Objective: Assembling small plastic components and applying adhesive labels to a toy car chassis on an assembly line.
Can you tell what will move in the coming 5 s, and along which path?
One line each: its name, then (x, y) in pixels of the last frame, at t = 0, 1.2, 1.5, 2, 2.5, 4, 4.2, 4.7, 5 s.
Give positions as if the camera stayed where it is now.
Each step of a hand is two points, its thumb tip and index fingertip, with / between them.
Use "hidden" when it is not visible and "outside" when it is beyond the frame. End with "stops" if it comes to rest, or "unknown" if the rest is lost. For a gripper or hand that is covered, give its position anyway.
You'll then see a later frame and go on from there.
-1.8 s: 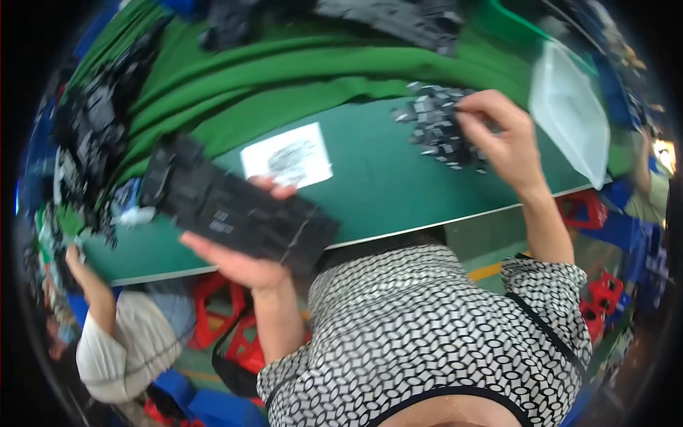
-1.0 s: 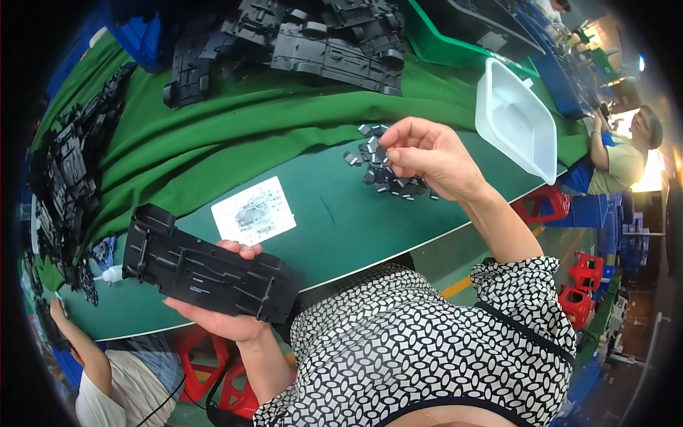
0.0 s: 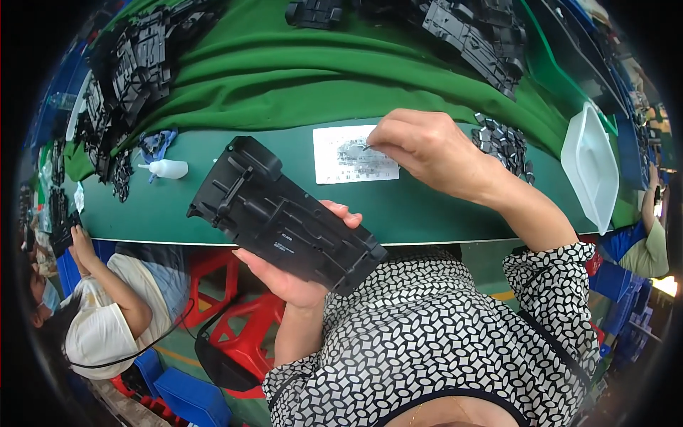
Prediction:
black toy car chassis: (286, 219) (298, 223) (292, 196) (324, 160) (350, 159) (327, 131) (329, 116) (306, 114) (326, 119)
small black plastic piece: (366, 147) (373, 152) (393, 139) (394, 249) (389, 248) (386, 234) (386, 221) (383, 209) (395, 213)
left hand: (228, 257)/(298, 189) (239, 260)/(308, 192) (231, 217)/(312, 162) (251, 158)/(346, 121) (280, 152)/(371, 128) (275, 169)/(335, 103) (293, 146)/(331, 93) (279, 182)/(301, 76) (311, 188)/(316, 80)
right hand: (386, 149)/(379, 138) (392, 148)/(394, 144) (406, 143)/(408, 134) (428, 250)/(414, 241) (425, 250)/(409, 243) (433, 227)/(435, 221) (432, 227)/(435, 218) (382, 213)/(381, 233) (386, 221)/(389, 233)

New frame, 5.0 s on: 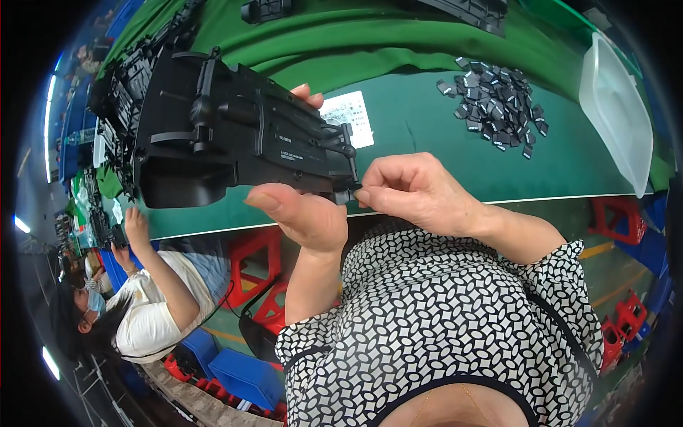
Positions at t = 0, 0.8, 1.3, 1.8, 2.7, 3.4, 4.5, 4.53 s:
black toy car chassis: (254, 133) (277, 124) (129, 84) hidden hidden hidden hidden hidden
black toy car chassis: (466, 12) (466, 12) (466, 12) (466, 12) (466, 12) outside (324, 107) (320, 107)
left hand: (227, 203)/(257, 91) (204, 125)/(280, 75) (99, 109)/(111, 81) (81, 96)/(89, 91) outside/(342, 3) (304, 1)/(319, 6) (258, 120)/(343, 62) (249, 122)/(334, 61)
right hand: (362, 198)/(371, 207) (431, 194)/(434, 193) (433, 183)/(437, 184) (432, 183)/(437, 184) (414, 194)/(423, 190) (422, 188)/(428, 185) (407, 188)/(391, 183) (414, 190)/(400, 186)

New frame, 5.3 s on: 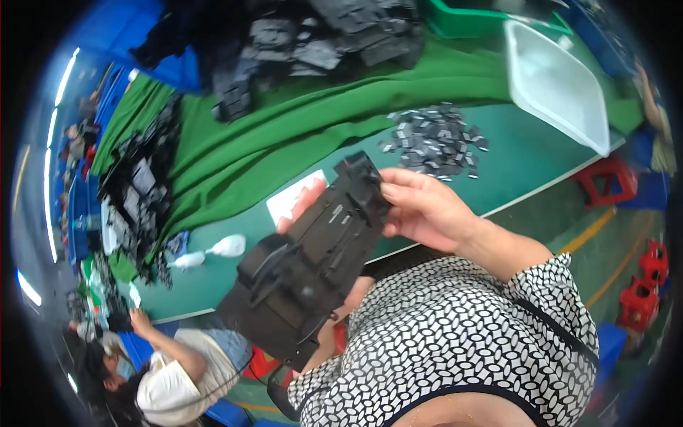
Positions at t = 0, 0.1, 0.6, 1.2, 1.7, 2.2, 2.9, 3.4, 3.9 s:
black toy car chassis: (312, 256) (327, 259) (332, 253) (284, 263) (281, 272) (280, 273) (286, 271) stops
small black plastic piece: hidden hidden hidden (468, 142) (363, 181) (322, 194) (300, 210) (300, 199) hidden
left hand: (292, 268)/(281, 198) (275, 247)/(300, 209) (276, 277)/(332, 226) (242, 288)/(273, 236) (255, 301)/(284, 243) (258, 301)/(290, 244) (263, 300)/(296, 244) stops
right hand: (384, 189)/(363, 190) (392, 182)/(367, 174) (431, 182)/(423, 157) (476, 150)/(479, 142) (367, 185)/(358, 181) (329, 195)/(323, 190) (322, 203)/(306, 205) (307, 196)/(310, 188) (319, 207)/(314, 204)

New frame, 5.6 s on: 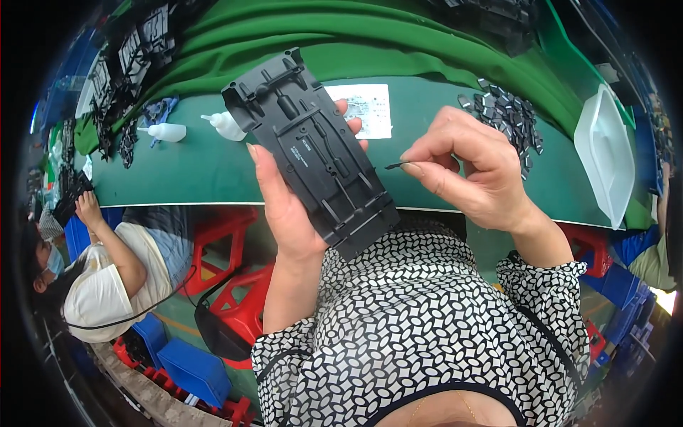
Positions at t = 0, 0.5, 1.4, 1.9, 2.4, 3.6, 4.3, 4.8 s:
black toy car chassis: (312, 152) (307, 148) (312, 143) (305, 145) (307, 183) (286, 160) (289, 158) (296, 162)
small black plastic piece: (394, 165) (401, 191) (394, 202) (393, 197) (409, 203) hidden hidden hidden
small black plastic piece: hidden hidden hidden hidden hidden hidden (489, 131) (438, 127)
left hand: (244, 149)/(315, 102) (237, 141)/(300, 90) (233, 156)/(306, 89) (216, 188)/(286, 91) (220, 270)/(283, 107) (222, 193)/(263, 108) (228, 179)/(267, 114) (232, 199)/(279, 123)
right hand: (416, 171)/(416, 161) (428, 198)/(422, 189) (421, 215)/(417, 206) (424, 214)/(418, 201) (418, 211)/(415, 229) (499, 155)/(500, 149) (496, 142)/(499, 132) (452, 129)/(453, 122)

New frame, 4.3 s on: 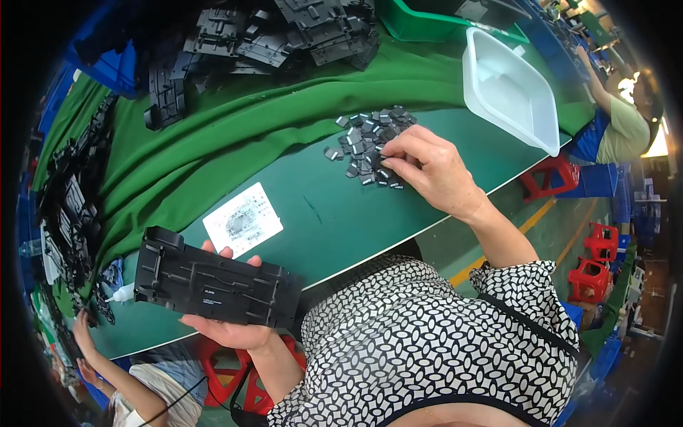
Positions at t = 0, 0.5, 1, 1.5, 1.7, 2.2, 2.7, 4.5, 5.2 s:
black toy car chassis: (217, 285) (222, 289) (223, 293) (219, 288) (217, 286) (213, 282) (224, 256) (221, 258) (181, 277)
small black plastic piece: (381, 157) (319, 196) (254, 224) (253, 210) (259, 214) (254, 204) (302, 308) (308, 309) (294, 303)
left hand: (181, 324)/(182, 256) (192, 338)/(194, 260) (198, 342)/(201, 264) unknown
right hand: (394, 164)/(392, 152) (331, 191)/(331, 182) (270, 217)/(263, 214) (263, 207)/(264, 201) (267, 209)/(268, 203) (270, 196)/(264, 189) (326, 298)/(304, 302) (340, 302)/(316, 304) (314, 291)/(325, 295)

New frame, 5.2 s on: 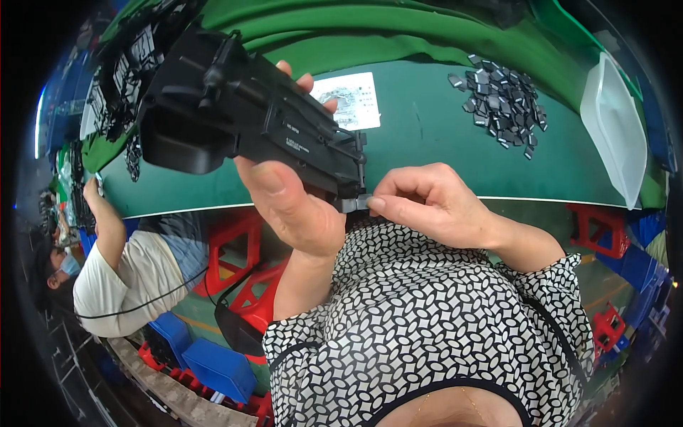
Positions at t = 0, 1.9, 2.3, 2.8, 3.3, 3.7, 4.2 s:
black toy car chassis: hidden outside outside outside outside outside (398, 144)
left hand: (251, 174)/(255, 84) (97, 58)/(113, 48) outside outside outside outside (264, 139)/(267, 135)
right hand: (377, 205)/(382, 215) (434, 183)/(444, 183) (427, 185)/(439, 187) (422, 195)/(438, 196) (422, 195)/(434, 195) (422, 194)/(436, 198) (510, 119)/(472, 102)

